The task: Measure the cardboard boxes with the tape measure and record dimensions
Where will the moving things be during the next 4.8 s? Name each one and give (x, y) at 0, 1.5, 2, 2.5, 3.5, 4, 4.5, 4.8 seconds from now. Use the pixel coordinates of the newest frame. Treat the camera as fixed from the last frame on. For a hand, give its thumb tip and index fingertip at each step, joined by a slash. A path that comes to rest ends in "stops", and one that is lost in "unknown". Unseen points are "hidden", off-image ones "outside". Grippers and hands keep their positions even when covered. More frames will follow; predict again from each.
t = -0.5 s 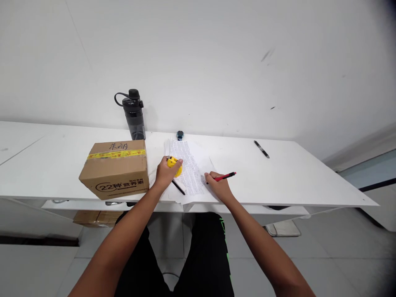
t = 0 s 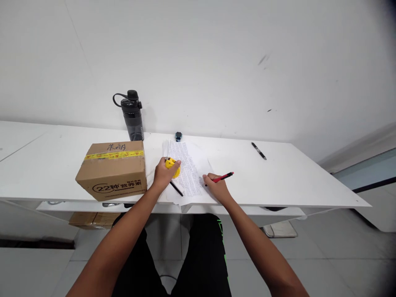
yellow tape measure: (173, 167) (172, 172) (179, 188) (136, 174) (154, 156) (91, 220) (115, 194) (144, 209)
red pen: (222, 177) (183, 179) stops
left hand: (180, 161)/(172, 164) (182, 170)/(173, 169) (154, 181)/(166, 169) (98, 186)/(98, 186) (67, 147)/(68, 153) unknown
right hand: (204, 176)/(212, 185) (200, 174)/(213, 159) (170, 199)/(177, 173) (146, 185)/(140, 169) (154, 169)/(158, 152) (79, 226)/(86, 195) (92, 210)/(105, 180) (136, 220)/(156, 189)

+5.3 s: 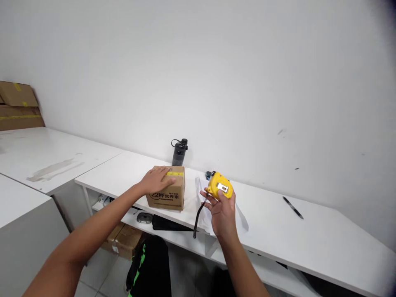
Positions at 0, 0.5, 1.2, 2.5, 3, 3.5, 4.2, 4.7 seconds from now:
yellow tape measure: (220, 187) (157, 168) (178, 178) (210, 205) (207, 199) (234, 193) (232, 207) (220, 196)
red pen: (222, 202) (222, 202) (222, 202) (222, 202) (222, 202) (222, 202) (222, 202) (232, 188)
printed cardboard box with yellow tape: (167, 189) (157, 195) (165, 198) (179, 204) (179, 201) (174, 190) (177, 181) (177, 181)
left hand: (175, 179)/(172, 170) (147, 179)/(145, 173) (154, 180)/(155, 174) (168, 178)/(174, 178) (170, 177)/(175, 178) (159, 177)/(162, 173) (236, 206)/(228, 205) (225, 196)/(218, 197)
right hand: (219, 188)/(224, 181) (155, 171)/(153, 160) (177, 181)/(168, 173) (208, 205)/(198, 189) (207, 202)/(201, 181) (231, 195)/(241, 183) (249, 210)/(238, 200) (234, 196)/(231, 196)

